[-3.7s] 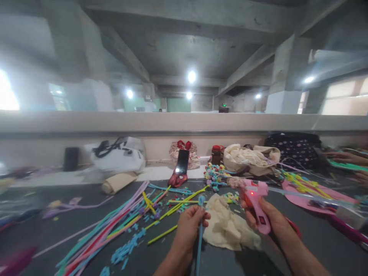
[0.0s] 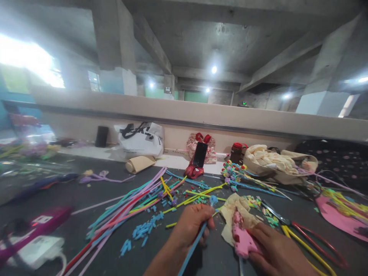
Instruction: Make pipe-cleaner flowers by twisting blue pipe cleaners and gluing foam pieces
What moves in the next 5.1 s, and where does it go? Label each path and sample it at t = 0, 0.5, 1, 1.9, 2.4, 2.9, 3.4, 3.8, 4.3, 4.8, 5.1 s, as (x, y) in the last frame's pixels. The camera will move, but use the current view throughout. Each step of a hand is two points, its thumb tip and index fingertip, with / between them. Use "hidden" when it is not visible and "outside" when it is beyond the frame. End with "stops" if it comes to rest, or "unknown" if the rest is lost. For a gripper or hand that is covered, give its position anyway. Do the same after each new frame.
pink hot glue gun: (242, 238) (246, 244) stops
blue pipe-cleaner flower with stem: (201, 232) (209, 231) (211, 240) (214, 244) (214, 244) (210, 239) (212, 233) (212, 223) (210, 217) (208, 225) (198, 224)
left hand: (214, 209)/(213, 225) (220, 213)/(217, 231) (226, 226)/(222, 236) (226, 234)/(224, 243) (226, 233)/(224, 242) (227, 225)/(222, 239) (225, 219)/(224, 232) (219, 210)/(221, 216) (211, 201)/(213, 206) (213, 207)/(210, 214) (203, 195)/(204, 203)
right hand: (254, 253)/(245, 235) (225, 219)/(222, 220) (237, 214)/(233, 217) (233, 221)/(233, 230) (233, 222)/(232, 230) (245, 211)/(236, 199) (233, 226)/(224, 209) (223, 223)/(220, 223) (207, 214)/(208, 221) (204, 217)/(210, 230) (221, 205)/(222, 214)

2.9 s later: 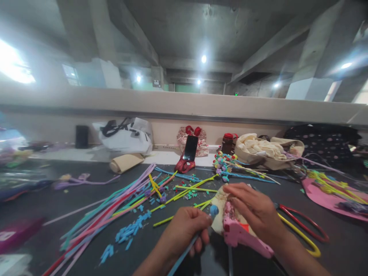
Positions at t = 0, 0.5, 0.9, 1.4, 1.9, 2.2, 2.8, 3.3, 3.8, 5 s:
pink hot glue gun: (238, 232) (238, 232) (238, 232) (238, 232) (238, 232) (238, 232) (234, 230) (280, 208) (270, 205) hidden
blue pipe-cleaner flower with stem: (197, 235) (198, 229) (197, 219) (196, 213) (195, 221) (183, 222) (202, 233) (214, 232) (206, 223) (200, 229)
left hand: (215, 219)/(210, 233) (212, 213)/(212, 226) (205, 205)/(208, 210) (197, 197)/(200, 201) (200, 201)/(198, 208) (187, 191)/(190, 199) (212, 208)/(210, 214) (223, 222)/(221, 228) (215, 206)/(212, 214) (206, 210)/(205, 217)
right hand: (232, 202)/(222, 191) (220, 220)/(211, 202) (211, 217)/(208, 216) (193, 210)/(195, 217) (190, 214)/(197, 226) (208, 199)/(210, 207) (248, 247)/(242, 230) (283, 216)/(271, 211) (269, 204)/(254, 203) unknown

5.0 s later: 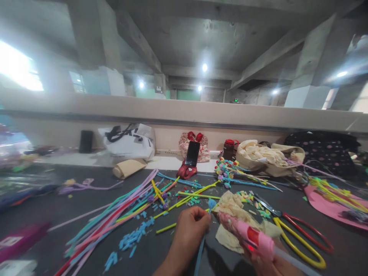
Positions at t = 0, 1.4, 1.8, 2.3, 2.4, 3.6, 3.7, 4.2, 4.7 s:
pink hot glue gun: hidden hidden (251, 233) (254, 232) (256, 232) (249, 255) stops
blue pipe-cleaner flower with stem: (204, 236) (204, 237) (203, 237) (202, 239) (201, 238) (231, 251) (231, 251) (230, 248) (221, 242)
left hand: (209, 217)/(208, 224) (209, 220)/(210, 225) (208, 219)/(209, 225) (208, 217)/(208, 223) (208, 216)/(208, 222) (236, 258)/(229, 263) (234, 257)/(229, 262) (230, 256)/(228, 261) (228, 244)/(223, 251)

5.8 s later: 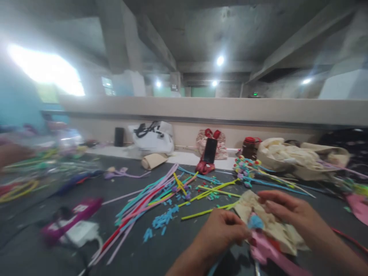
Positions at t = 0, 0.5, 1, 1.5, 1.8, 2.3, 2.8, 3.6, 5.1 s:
blue pipe-cleaner flower with stem: (240, 236) (148, 258) (124, 246) (145, 233) (178, 217) (204, 214) (205, 219) (206, 221) (211, 218)
left hand: (253, 238)/(250, 242) (164, 238)/(161, 251) (137, 217)/(139, 223) (157, 208)/(158, 217) (189, 194)/(188, 200) (214, 196)/(211, 201) (216, 198)/(213, 204) (217, 200)/(214, 212) (210, 218)/(210, 229)
right hand: (263, 205)/(255, 199) (213, 216)/(216, 223) (168, 203)/(169, 205) (179, 204)/(180, 206) (198, 209)/(195, 207) (218, 202)/(214, 203) (218, 203)/(215, 205) (219, 203)/(217, 208) (221, 213)/(221, 215)

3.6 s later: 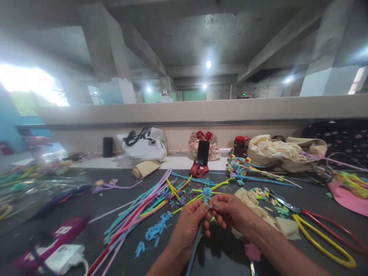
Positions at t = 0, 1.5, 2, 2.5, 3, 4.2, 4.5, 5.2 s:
blue pipe-cleaner flower with stem: (201, 225) (206, 221) (207, 222) (206, 217) (209, 213) (196, 220) (171, 222) (137, 253)
left hand: (210, 202)/(209, 215) (205, 221)/(206, 233) (207, 222)/(208, 232) (206, 217)/(208, 227) (207, 212)/(211, 218) (207, 211)/(205, 219) (187, 197)/(186, 202) (151, 203)/(153, 205)
right hand: (212, 205)/(212, 210) (215, 214)/(216, 216) (215, 214)/(217, 218) (221, 202)/(213, 201) (218, 218)/(210, 201) (219, 195)/(215, 191) (219, 198)/(214, 195) (205, 218)/(202, 223)

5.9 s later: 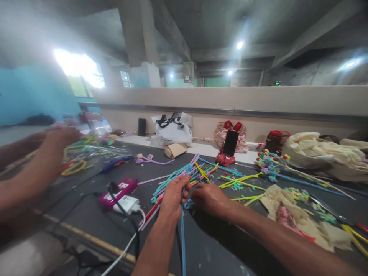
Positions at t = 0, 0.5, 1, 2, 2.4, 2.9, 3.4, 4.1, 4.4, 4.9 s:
blue pipe-cleaner flower with stem: (182, 215) (183, 216) (183, 213) (182, 212) (183, 209) (208, 207) (238, 202) (234, 204) (236, 206) (238, 207)
left hand: (190, 177)/(190, 180) (192, 177)/(192, 183) (192, 177)/(192, 183) (193, 177)/(192, 184) (195, 178)/(193, 187) (221, 188)/(218, 194) (249, 187)/(245, 192) (244, 188)/(241, 196) (248, 190)/(244, 197) (251, 191)/(246, 199)
right hand: (197, 199)/(193, 201) (201, 195)/(200, 199) (202, 197)/(200, 200) (199, 206)/(198, 209) (201, 202)/(197, 202) (243, 201)/(240, 203) (253, 190)/(250, 186) (256, 186)/(249, 189) (250, 195)/(247, 196) (258, 192)/(258, 192)

